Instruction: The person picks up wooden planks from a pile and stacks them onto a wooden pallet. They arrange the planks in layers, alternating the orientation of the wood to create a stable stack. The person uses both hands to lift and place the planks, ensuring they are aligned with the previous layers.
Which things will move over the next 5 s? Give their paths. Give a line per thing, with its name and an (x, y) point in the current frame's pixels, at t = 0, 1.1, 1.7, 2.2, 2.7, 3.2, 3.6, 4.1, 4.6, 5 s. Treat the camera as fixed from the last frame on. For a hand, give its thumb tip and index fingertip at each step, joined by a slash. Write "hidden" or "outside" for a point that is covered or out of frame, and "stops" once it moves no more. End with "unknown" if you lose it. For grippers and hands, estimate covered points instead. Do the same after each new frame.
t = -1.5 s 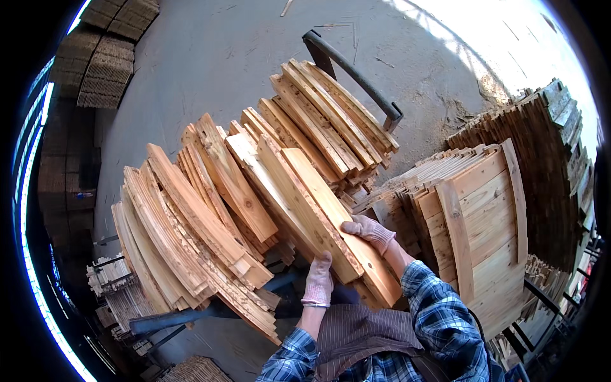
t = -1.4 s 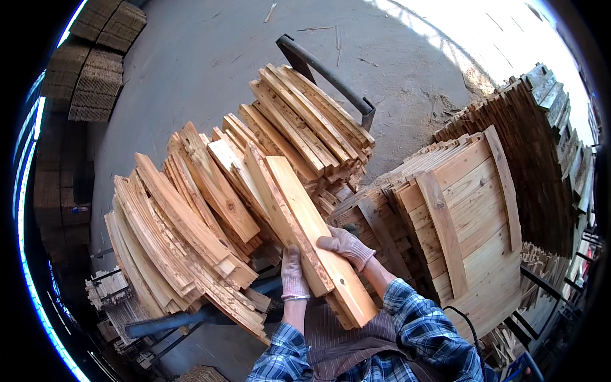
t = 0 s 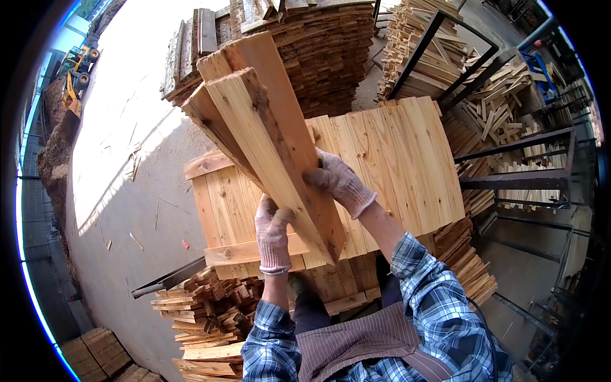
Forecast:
bundle of wooden planks: (267, 148) (286, 189) (280, 197) (279, 202) (269, 204) (267, 204) (271, 198) (268, 205) (282, 195) (271, 200)
wooden plank: hidden (297, 184) (382, 125) (375, 115) stops
wooden plank: hidden hidden hidden (300, 193) (400, 199) (409, 215) (402, 216) stops
left hand: (286, 205)/(283, 193) (281, 205)/(247, 207) (271, 212)/(242, 207) (273, 214)/(242, 215) (273, 207)/(243, 211) (267, 207)/(243, 211) (278, 209)/(246, 210) (263, 214)/(236, 208) (264, 221)/(240, 220) (262, 224)/(247, 221)
right hand: (305, 175)/(298, 160) (298, 205)/(315, 176) (394, 133)/(378, 115) (292, 193)/(300, 164) (404, 207)/(389, 188) (391, 221)/(377, 213) (346, 220)/(348, 196) (299, 206)/(298, 196) (317, 201)/(316, 192) (308, 204)/(306, 195)

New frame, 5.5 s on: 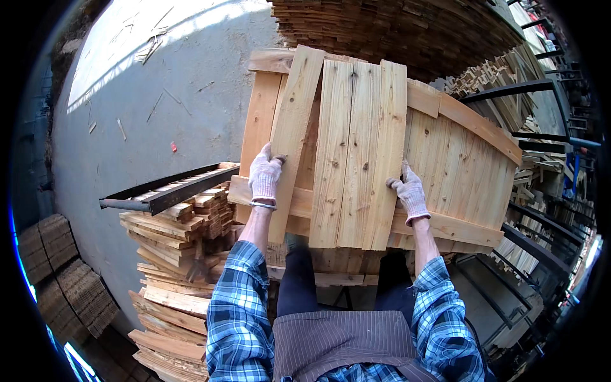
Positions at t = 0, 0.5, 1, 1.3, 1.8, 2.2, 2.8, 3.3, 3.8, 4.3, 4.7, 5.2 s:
bundle of wooden planks: (344, 153) (301, 141) (302, 147) (303, 136) (293, 137) stops
bundle of wooden planks: hidden hidden hidden (192, 302) (192, 302) (192, 302) (192, 303) (197, 326) (148, 311) (259, 239) (415, 150) (410, 166)
left hand: (281, 157)/(269, 146) (246, 140)/(238, 135) (248, 136)/(243, 135) (255, 133)/(248, 135) (287, 316)/(279, 314) (250, 324)/(250, 330) (204, 321)/(209, 330) (227, 334)/(232, 323) (203, 330)/(194, 308) (268, 227)/(265, 215) (377, 219)/(376, 201) (364, 174)/(354, 163)
right hand: (392, 181)/(398, 160) (354, 172)/(356, 146) (356, 177)/(359, 151) (362, 172)/(365, 150) (330, 197)/(328, 168) (254, 276)/(253, 258) (243, 299)/(254, 298) (225, 320)/(233, 312) (238, 355)/(188, 305) (335, 244)/(318, 182) (405, 206)/(402, 191) (422, 189)/(419, 182)

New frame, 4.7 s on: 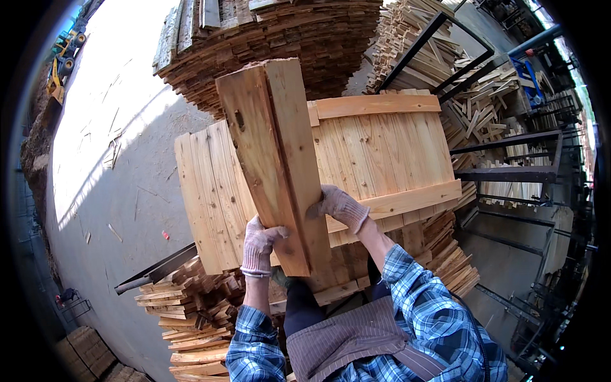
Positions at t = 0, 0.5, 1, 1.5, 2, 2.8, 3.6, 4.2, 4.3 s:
bundle of wooden planks: (279, 167) (309, 177) (308, 180) (284, 179) (304, 175) (311, 170) (298, 176) stops
bundle of wooden planks: hidden hidden hidden hidden hidden hidden (164, 313) (174, 319) (177, 320)
left hand: (283, 229)/(279, 216) (283, 199)/(276, 193) (254, 203)/(231, 193) (260, 203)/(236, 195) (263, 203)/(238, 194) (262, 204)/(238, 198) (194, 319)/(203, 324) (209, 315)/(216, 319) (213, 316)/(219, 319)
right hand: (310, 209)/(304, 199) (338, 187)/(334, 183) (331, 188)/(331, 171) (288, 196)/(308, 158) (320, 184)/(347, 148) (351, 161)/(350, 141) (189, 310)/(175, 293) (200, 306)/(194, 297) (202, 307)/(197, 298)

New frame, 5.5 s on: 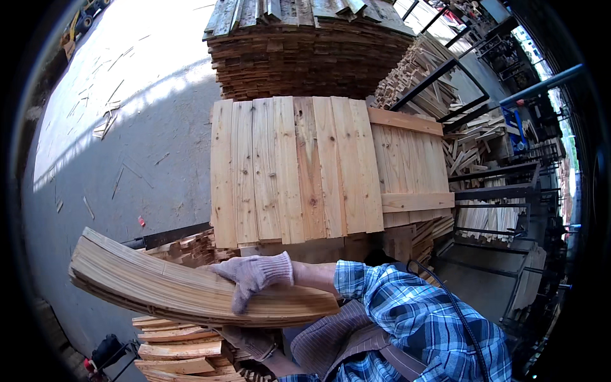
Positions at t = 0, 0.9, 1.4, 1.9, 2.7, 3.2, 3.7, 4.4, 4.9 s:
bundle of wooden planks: (196, 286) (406, 149) (420, 162) (421, 160) (428, 157) (425, 160) (422, 157) (421, 157) (409, 167)
left hand: (224, 329)/(218, 307) (391, 193)/(373, 173) (394, 177)/(381, 170) (386, 174)/(370, 163) (416, 194)/(410, 170) (406, 170)/(398, 151) (342, 161)/(329, 150) (347, 161)/(332, 149) (362, 163)/(344, 152)
right hand: (242, 313)/(203, 276) (407, 173)/(394, 171) (430, 172)/(425, 171) (435, 175)/(431, 171) (436, 172)/(433, 172) (442, 172)/(439, 170) (428, 170)/(429, 170) (434, 172)/(437, 161) (436, 174)/(439, 163)

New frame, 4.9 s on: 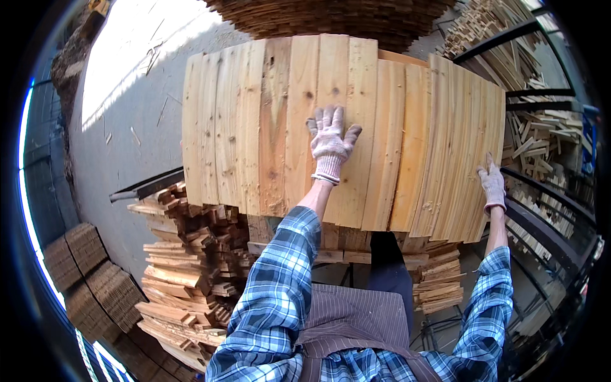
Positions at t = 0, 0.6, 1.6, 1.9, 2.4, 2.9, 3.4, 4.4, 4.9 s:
ridged wooden plank: hidden hidden (199, 308) (189, 285) (151, 171) (217, 226) (307, 192) (414, 222) (416, 233)
wooden plank: hidden hidden (206, 312) (195, 289) (162, 190) (219, 231) (241, 237) (234, 205) (238, 221)
left hand: (357, 132)/(336, 111) (226, 321)/(220, 328) (240, 317)/(237, 310) (224, 321)/(237, 301) (240, 214)/(236, 206) (204, 250)/(213, 227) (213, 231)/(222, 220) (222, 186)/(222, 172) (221, 203)/(222, 200)
right hand: (479, 169)/(489, 154) (234, 227)/(228, 210) (199, 307)/(202, 297) (190, 298)/(192, 288) (185, 236)/(161, 169) (225, 252)/(222, 203) (305, 239)/(327, 193) (414, 219)/(414, 213) (417, 230)/(417, 227)

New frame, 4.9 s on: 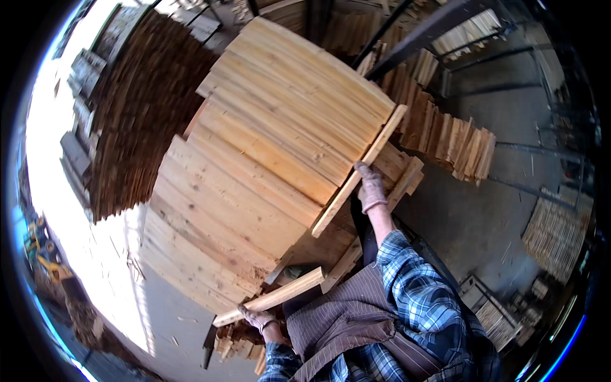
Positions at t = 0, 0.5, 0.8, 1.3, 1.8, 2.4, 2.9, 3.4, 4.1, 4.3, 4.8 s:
ridged wooden plank: (360, 172) (204, 189) (165, 233) (149, 234) (151, 243) stops
wooden plank: (270, 299) (254, 280) (234, 280) (233, 283) (234, 287) (220, 282) stops
left hand: (239, 303)/(243, 299) (223, 296)/(236, 296) (232, 276)/(211, 280) (235, 275)/(218, 271) (232, 276)/(216, 274) (368, 364)/(374, 363) (370, 363)/(374, 353) (330, 356)/(326, 348) (292, 357)/(281, 356) (306, 364)/(296, 357) outside/(291, 378)
right hand: (359, 169)/(359, 165) (245, 192)/(226, 162) (183, 232)/(164, 220) (171, 229)/(152, 225) (269, 259)/(242, 262) (268, 320)/(255, 313) (332, 364)/(323, 359) outside/(298, 377) outside outside/(283, 377) outside

